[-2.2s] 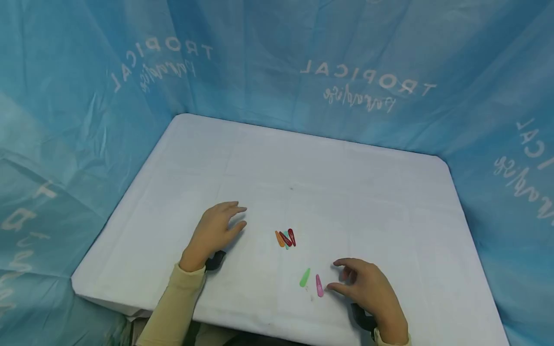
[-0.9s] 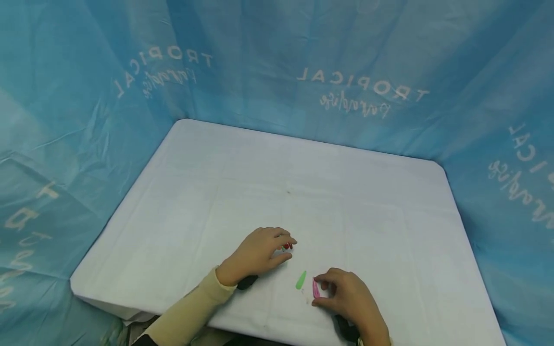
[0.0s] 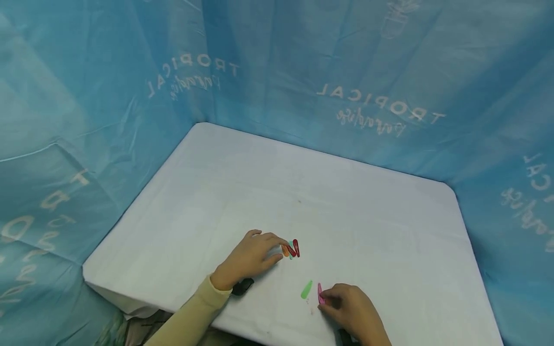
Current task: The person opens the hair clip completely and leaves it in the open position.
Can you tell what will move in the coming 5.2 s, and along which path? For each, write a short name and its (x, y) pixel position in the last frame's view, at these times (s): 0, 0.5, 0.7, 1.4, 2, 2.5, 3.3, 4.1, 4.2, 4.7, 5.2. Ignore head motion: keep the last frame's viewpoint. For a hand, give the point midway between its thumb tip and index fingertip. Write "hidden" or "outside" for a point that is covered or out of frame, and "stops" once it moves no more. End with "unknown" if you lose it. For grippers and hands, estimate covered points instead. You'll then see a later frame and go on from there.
pink hair clip: (320, 294) (319, 291) (318, 287) (336, 248) (340, 215) (336, 210) (325, 210) (322, 209) (321, 209) (320, 206) (321, 201)
left hand: (285, 252) (283, 255) (282, 253) (284, 239) (314, 218) (320, 204) (319, 204) (315, 207) (314, 207) (311, 203) (312, 200)
right hand: (321, 303) (323, 300) (326, 294) (343, 254) (350, 221) (346, 214) (333, 213) (331, 214) (331, 214) (331, 211) (332, 207)

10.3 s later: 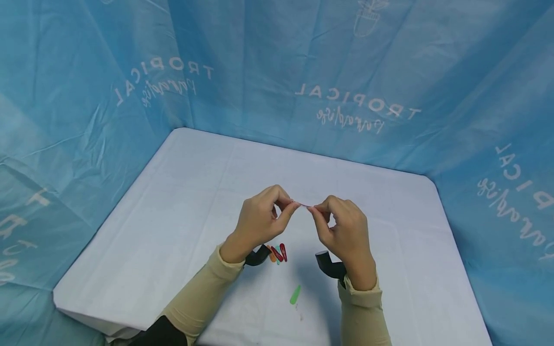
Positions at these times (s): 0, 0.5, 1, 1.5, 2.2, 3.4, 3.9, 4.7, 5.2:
pink hair clip: (304, 205) (304, 205) (305, 205) (305, 203) (292, 210) (242, 257) (246, 256) stops
left hand: (294, 207) (294, 207) (295, 207) (294, 209) (281, 216) (235, 262) (270, 280) (297, 297) (274, 275)
right hand: (317, 213) (318, 212) (319, 214) (317, 213) (304, 217) (278, 272) (293, 284) (301, 289) (296, 292)

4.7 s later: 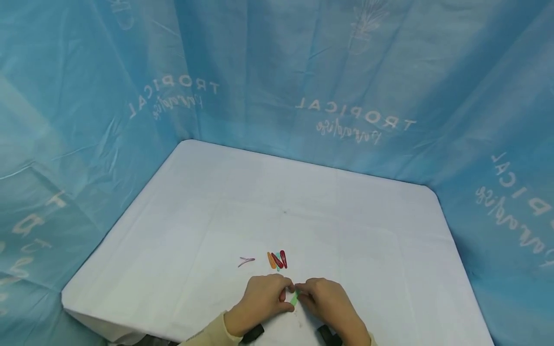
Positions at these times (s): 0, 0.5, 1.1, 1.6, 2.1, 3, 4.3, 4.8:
green hair clip: (294, 299) (294, 299) hidden hidden (300, 300) hidden (271, 268) (279, 230)
left hand: (295, 301) (273, 278) (250, 264) (249, 264) (252, 264) (262, 260) (272, 280) (275, 243)

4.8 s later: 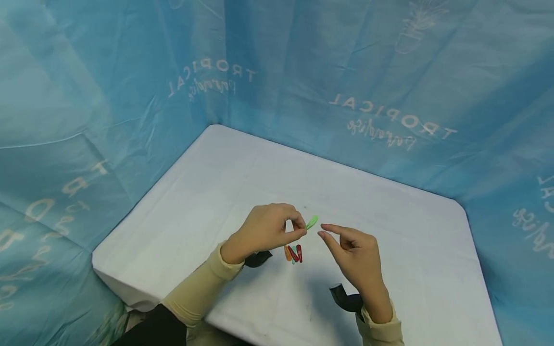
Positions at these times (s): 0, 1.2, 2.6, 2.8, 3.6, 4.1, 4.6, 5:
green hair clip: (312, 223) (329, 204) (330, 201) (331, 201) (330, 200) (329, 199) (326, 202) (300, 210)
left hand: (304, 236) (320, 204) (320, 205) (320, 204) (320, 204) (320, 208) (316, 211) (291, 218)
right hand: (322, 231) (339, 208) (338, 203) (338, 204) (338, 203) (336, 205) (332, 208) (306, 216)

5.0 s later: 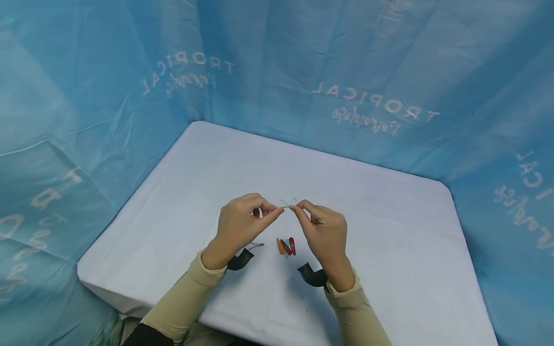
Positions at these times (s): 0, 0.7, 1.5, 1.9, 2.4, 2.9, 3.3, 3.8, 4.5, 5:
green hair clip: (287, 205) (250, 233) (247, 238) stops
dark red hair clip: (286, 247) (286, 247) (286, 247) (286, 247) (286, 247) (286, 245) (287, 246) (288, 247) (296, 240) (297, 225)
left hand: (279, 213) (243, 238) (241, 242) (247, 224) (253, 221) stops
right hand: (294, 210) (262, 239) (288, 249) (289, 250) (289, 255) (285, 259) (286, 257) (289, 255) (297, 245) (297, 232)

